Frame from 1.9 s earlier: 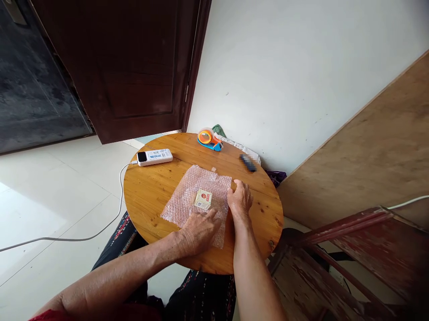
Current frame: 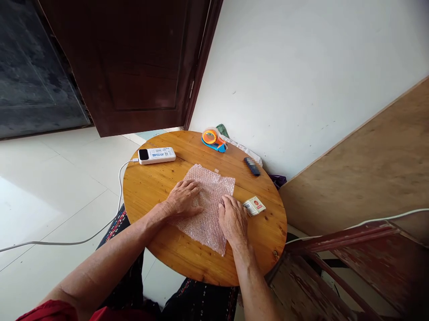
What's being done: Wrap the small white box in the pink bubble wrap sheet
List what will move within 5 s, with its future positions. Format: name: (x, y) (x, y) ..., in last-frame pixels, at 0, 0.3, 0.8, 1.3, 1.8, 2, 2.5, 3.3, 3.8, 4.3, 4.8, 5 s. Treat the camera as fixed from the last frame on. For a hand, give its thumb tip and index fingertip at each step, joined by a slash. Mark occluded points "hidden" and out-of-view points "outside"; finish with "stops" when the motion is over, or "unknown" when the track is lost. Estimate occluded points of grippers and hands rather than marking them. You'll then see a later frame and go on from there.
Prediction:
small white box: (255, 206) (255, 206) (255, 206) (255, 206) (255, 206) (254, 205) (213, 196) (204, 199) stops
pink bubble wrap sheet: (204, 207) (205, 208) (201, 205) (206, 203) (202, 208) (202, 208) (202, 208) (202, 208) (202, 208) (200, 208) (200, 199) (201, 196)
left hand: (201, 209)/(202, 190) (202, 202)/(203, 194) (222, 233)/(228, 223) (210, 215)/(216, 209) (197, 212)/(196, 195) (197, 210)/(195, 196) (196, 211)/(194, 197) (194, 212)/(195, 195) (182, 219)/(189, 200) (181, 221)/(184, 226) (186, 231)/(195, 218) (187, 219)/(192, 220)
right hand: (222, 204)/(219, 197) (219, 203)/(220, 197) (224, 200)/(221, 196) (221, 201)/(219, 198) (228, 202)/(227, 193) (244, 203)/(255, 193) (217, 203)/(216, 190) (208, 206)/(208, 191) (208, 208)/(210, 189) (228, 199)/(223, 192) (228, 198)/(219, 198) (232, 198)/(220, 200)

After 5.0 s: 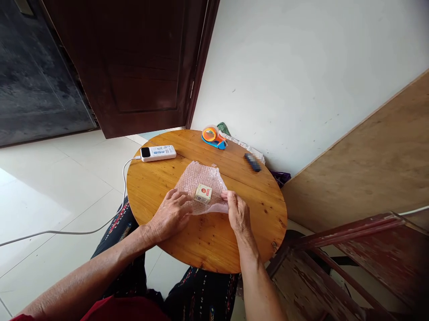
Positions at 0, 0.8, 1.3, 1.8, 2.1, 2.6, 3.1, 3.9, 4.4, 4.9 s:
pink bubble wrap sheet: (200, 190) (208, 185) (214, 192) (212, 188) (209, 185) (208, 185) (212, 186) (218, 196) (219, 195) (217, 193)
left hand: (187, 212)/(192, 213) (200, 188)/(201, 189) (201, 194)/(202, 195) (201, 195)/(202, 195) (201, 193)/(202, 192) (183, 187)/(183, 180) (191, 188)/(191, 191) (202, 198)/(202, 206) (205, 198)/(209, 202) (205, 201)/(207, 205)
right hand: (231, 191)/(220, 194) (223, 198)/(222, 196) (224, 208)/(224, 200) (216, 206)/(209, 201) (207, 205)/(203, 199) (201, 204)/(198, 199) (202, 201)/(199, 199) (233, 208)/(236, 195) (227, 202)/(239, 194) (224, 200)/(234, 189)

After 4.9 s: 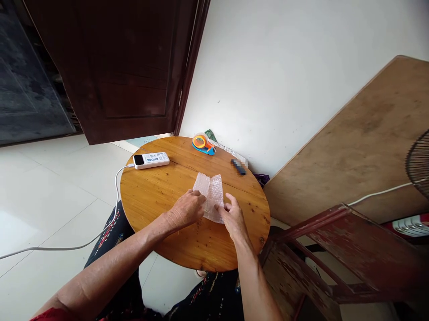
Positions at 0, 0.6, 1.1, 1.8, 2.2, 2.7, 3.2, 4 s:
pink bubble wrap sheet: (210, 196) (203, 190) (202, 188) (202, 192) (205, 193) (203, 190) (205, 190) (200, 211)
left hand: (199, 205)/(201, 209) (201, 204)/(203, 203) (198, 201)/(198, 192) (198, 205)/(202, 189) (199, 208)/(205, 198) (199, 209)/(211, 200) (199, 208)/(206, 202) (195, 210)/(200, 205)
right hand: (216, 203)/(224, 192) (206, 196)/(206, 186) (206, 208)/(196, 186) (213, 200)/(210, 188) (211, 192)/(211, 195) (207, 183)/(209, 188) (207, 184)/(206, 185) (207, 215)/(202, 213)

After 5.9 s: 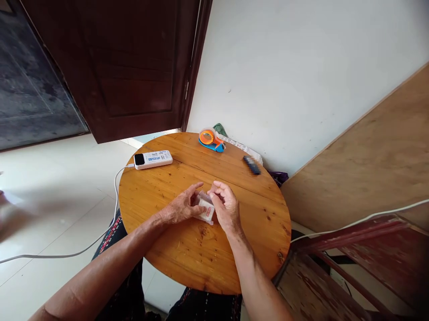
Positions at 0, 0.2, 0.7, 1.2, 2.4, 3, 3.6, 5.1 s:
left hand: (207, 209)/(203, 185) (205, 207)/(204, 185) (205, 205)/(207, 189) (206, 204)/(208, 188) (202, 205)/(205, 188) (200, 203)/(203, 191) (200, 203)/(204, 195) (205, 213)/(204, 183)
right hand: (211, 192)/(213, 183) (211, 193)/(213, 183) (212, 196)/(206, 191) (212, 199)/(205, 193) (209, 217)/(212, 190) (209, 214)/(210, 193) (210, 214)/(205, 202) (219, 187)/(214, 189)

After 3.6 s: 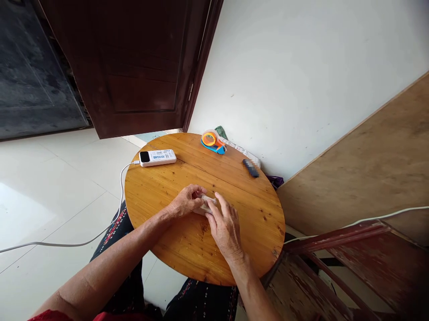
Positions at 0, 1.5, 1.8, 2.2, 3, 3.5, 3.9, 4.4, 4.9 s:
small white box: (206, 205) (207, 204) (210, 204) (208, 207) (212, 212) stops
pink bubble wrap sheet: (206, 204) (208, 204) (211, 200) (210, 202) (210, 206) (209, 204) (208, 204) (211, 204) (210, 196)
left hand: (201, 202)/(205, 194) (206, 211)/(206, 182) (208, 216)/(209, 180) (206, 204)/(209, 189) (202, 202)/(214, 189) (202, 192)/(199, 180) (207, 199)/(203, 189) (202, 200)/(200, 202) (188, 183)/(183, 184)
right hand: (211, 212)/(206, 200) (221, 187)/(216, 189) (224, 172)/(219, 175) (227, 183)/(223, 183) (214, 189)/(213, 193) (225, 187)/(225, 186) (224, 187)/(223, 189) (222, 195)/(221, 197) (232, 193)/(230, 196)

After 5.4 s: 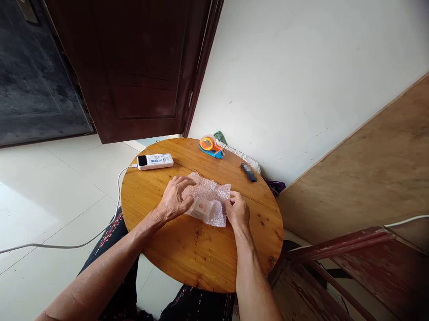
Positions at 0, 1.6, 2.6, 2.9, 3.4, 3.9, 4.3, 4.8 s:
small white box: (202, 208) (202, 208) (202, 208) (202, 208) (202, 208) (202, 208) (202, 208) (243, 196)
pink bubble wrap sheet: (207, 200) (194, 215) (194, 214) (202, 216) (202, 218) (198, 213) stops
left hand: (189, 198)/(197, 185) (202, 257)/(208, 246) (210, 259)/(214, 239) (199, 228)/(203, 215) (201, 237)/(201, 213) (212, 256)/(214, 224) (213, 254)/(213, 222) (210, 251)/(211, 220)
right hand: (227, 199)/(226, 194) (214, 205)/(213, 194) (218, 211)/(209, 203) (218, 215)/(211, 203) (216, 211)/(216, 201) (218, 178)/(217, 173) (220, 174)/(222, 168) (246, 205)/(250, 192)

